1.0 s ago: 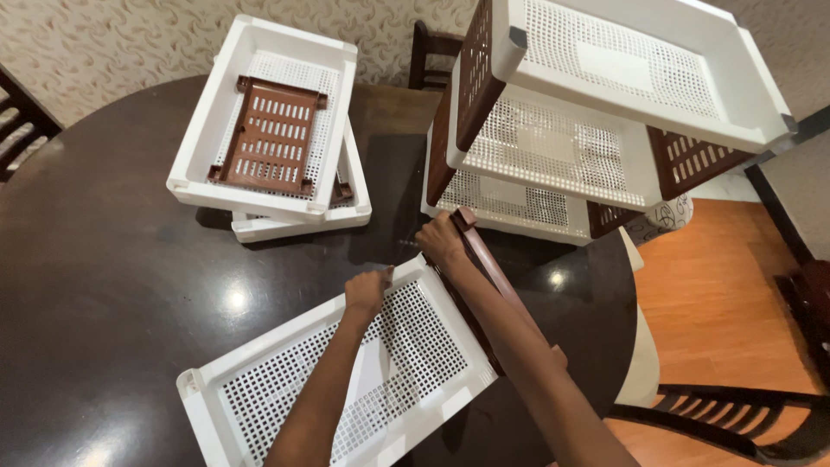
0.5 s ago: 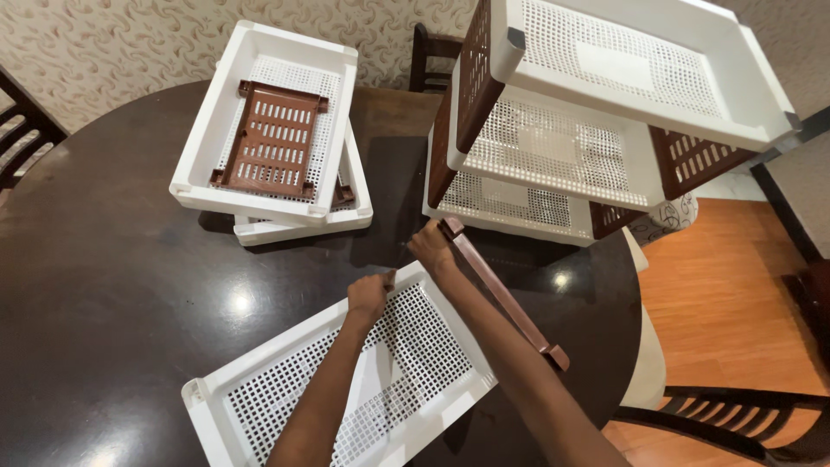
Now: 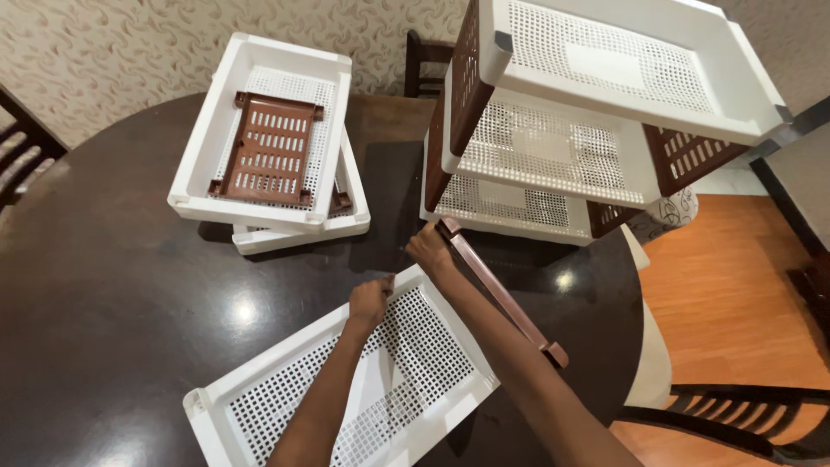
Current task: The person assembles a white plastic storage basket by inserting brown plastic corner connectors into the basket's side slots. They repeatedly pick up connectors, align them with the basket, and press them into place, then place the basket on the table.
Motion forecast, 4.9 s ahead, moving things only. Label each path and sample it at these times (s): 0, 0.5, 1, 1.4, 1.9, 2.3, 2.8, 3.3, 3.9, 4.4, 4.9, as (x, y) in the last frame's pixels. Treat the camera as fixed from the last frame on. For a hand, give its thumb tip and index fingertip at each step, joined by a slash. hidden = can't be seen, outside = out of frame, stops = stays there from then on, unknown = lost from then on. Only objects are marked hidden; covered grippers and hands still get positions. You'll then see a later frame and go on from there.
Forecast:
white perforated plastic basket: (353, 384) (357, 380) (353, 383) (349, 380) (338, 384) (311, 393) (303, 395) (401, 356) (401, 362) (395, 359) (392, 361)
brown slotted side panel: (498, 293) (494, 286) (479, 294) (468, 288) (461, 292) (439, 291) (439, 289) (546, 315) (555, 320) stops
left hand: (386, 287)/(392, 285) (386, 289)/(393, 279) (390, 291)/(390, 275) (390, 288)/(393, 274) (379, 295)/(387, 265) (480, 395)/(448, 357) (463, 386)/(446, 360) (480, 390)/(475, 360) (295, 366)/(275, 354) (292, 369)/(272, 356) (289, 372)/(271, 357)
right hand: (423, 251)/(428, 251) (412, 249)/(412, 247) (497, 312)/(517, 309) (509, 319)/(518, 309) (480, 317)/(502, 313) (441, 313)/(466, 309) (448, 310)/(465, 314) (562, 328)/(580, 336) (318, 210)/(338, 205) (291, 199)/(321, 186) (293, 181)/(308, 180)

